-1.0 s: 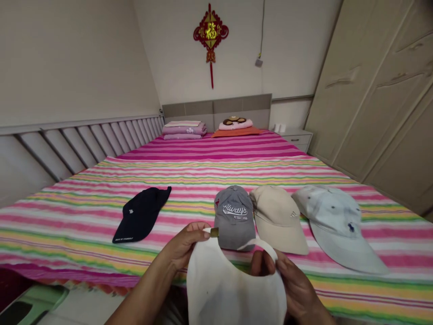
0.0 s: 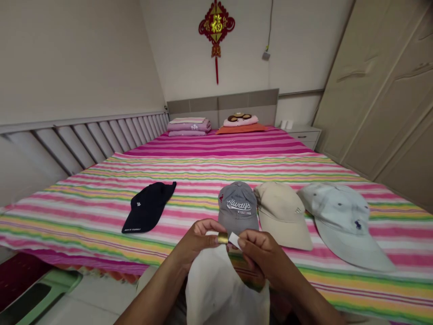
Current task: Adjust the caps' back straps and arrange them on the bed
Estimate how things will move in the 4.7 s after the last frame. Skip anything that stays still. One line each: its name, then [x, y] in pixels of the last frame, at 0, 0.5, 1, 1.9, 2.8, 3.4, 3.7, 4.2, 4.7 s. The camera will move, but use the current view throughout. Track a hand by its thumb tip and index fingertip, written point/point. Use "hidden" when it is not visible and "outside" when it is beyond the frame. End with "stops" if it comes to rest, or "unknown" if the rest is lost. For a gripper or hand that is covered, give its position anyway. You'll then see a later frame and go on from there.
white baseball cap: [223, 291] [222, 295] [221, 294] [222, 297] [222, 297] [222, 299] [222, 299] [222, 303] [221, 310]
left hand: [222, 240]/[222, 231] [228, 253]/[227, 237] [218, 239]/[224, 232] [224, 250]/[226, 236] [221, 247]/[223, 236] [226, 254]/[228, 239] [223, 250]/[225, 238] [216, 245]/[227, 240] [224, 258]/[222, 256]
right hand: [236, 237]/[241, 255] [231, 234]/[241, 249] [235, 231]/[235, 252] [229, 244]/[234, 264] [232, 247]/[236, 263] [230, 247]/[236, 263] [231, 247]/[236, 266] [230, 251]/[238, 265] [229, 257]/[236, 269]

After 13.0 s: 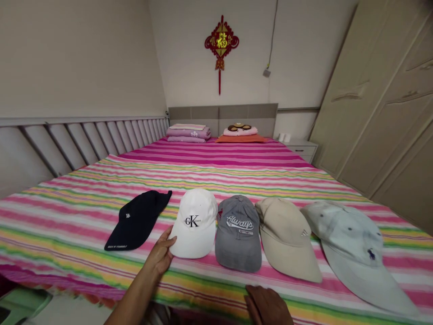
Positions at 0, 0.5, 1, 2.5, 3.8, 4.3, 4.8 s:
dark navy baseball cap: [137, 219] [137, 219] [137, 219] [137, 219] [132, 252] [242, 315] outside
left hand: [179, 237]/[175, 223] [176, 239]/[172, 228] [187, 241]/[173, 227] [155, 254]/[158, 250] [161, 323]/[164, 289] [182, 316]/[194, 311] [193, 285]/[199, 279]
right hand: [252, 295]/[246, 289] [253, 298]/[246, 290] [251, 297]/[246, 289] [251, 298]/[245, 290] [243, 318]/[223, 284] outside/[263, 287] [324, 324]/[298, 292]

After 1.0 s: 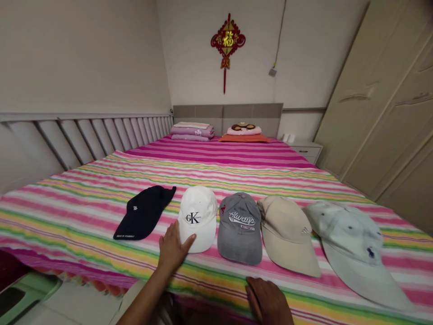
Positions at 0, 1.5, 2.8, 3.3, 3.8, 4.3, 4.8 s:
dark navy baseball cap: [143, 212] [143, 212] [141, 240] [243, 298] [255, 315] outside outside
left hand: [191, 234]/[177, 221] [160, 244]/[163, 241] [167, 304]/[169, 275] [187, 298]/[198, 294] [198, 270]/[203, 265] [210, 290]/[216, 280] [229, 300]/[233, 279]
right hand: [251, 287]/[246, 280] [251, 288]/[245, 281] [244, 300]/[225, 271] [285, 317]/[263, 272] [319, 307]/[296, 279] outside/[307, 310] outside

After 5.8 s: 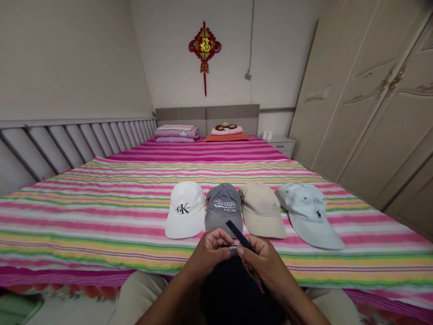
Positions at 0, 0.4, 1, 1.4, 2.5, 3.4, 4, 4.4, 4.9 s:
dark navy baseball cap: [237, 291] [236, 293] [234, 296] [233, 297] [233, 299] [233, 300] stops
left hand: [238, 252]/[233, 245] [235, 255]/[234, 244] [222, 245]/[222, 239] [222, 249]/[222, 241] [228, 260]/[229, 248] [229, 261]/[228, 249] [228, 262]/[225, 251] [228, 263]/[225, 252] [223, 252]/[229, 248]
right hand: [236, 245]/[241, 252] [235, 241]/[239, 252] [243, 243]/[245, 259] [240, 243]/[244, 262] [234, 250]/[240, 262] [232, 252]/[236, 259] [231, 256]/[238, 266] [231, 254]/[235, 264] [227, 261]/[228, 253]

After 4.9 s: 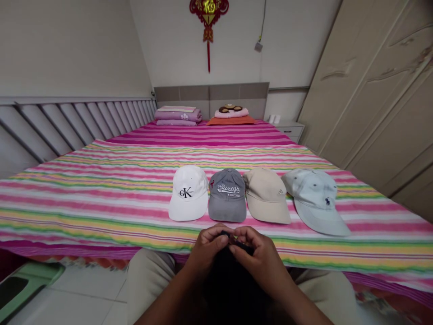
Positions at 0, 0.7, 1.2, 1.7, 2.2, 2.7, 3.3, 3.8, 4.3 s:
dark navy baseball cap: [235, 284] [236, 286] [240, 288] [240, 286] [241, 286] [241, 288] [240, 289] [241, 287] [242, 291]
left hand: [228, 237]/[233, 233] [223, 232]/[222, 235] [231, 244]/[227, 245] [231, 243]/[228, 241] [231, 247]/[226, 245] [228, 245]/[226, 249] [223, 245]/[222, 248] [228, 243]/[224, 245] [230, 244]/[228, 248]
right hand: [232, 246]/[233, 238] [235, 250]/[239, 250] [244, 235]/[238, 245] [238, 245]/[241, 254] [237, 244]/[241, 254] [234, 244]/[239, 254] [235, 243]/[241, 255] [231, 251]/[231, 246] [232, 257]/[229, 256]

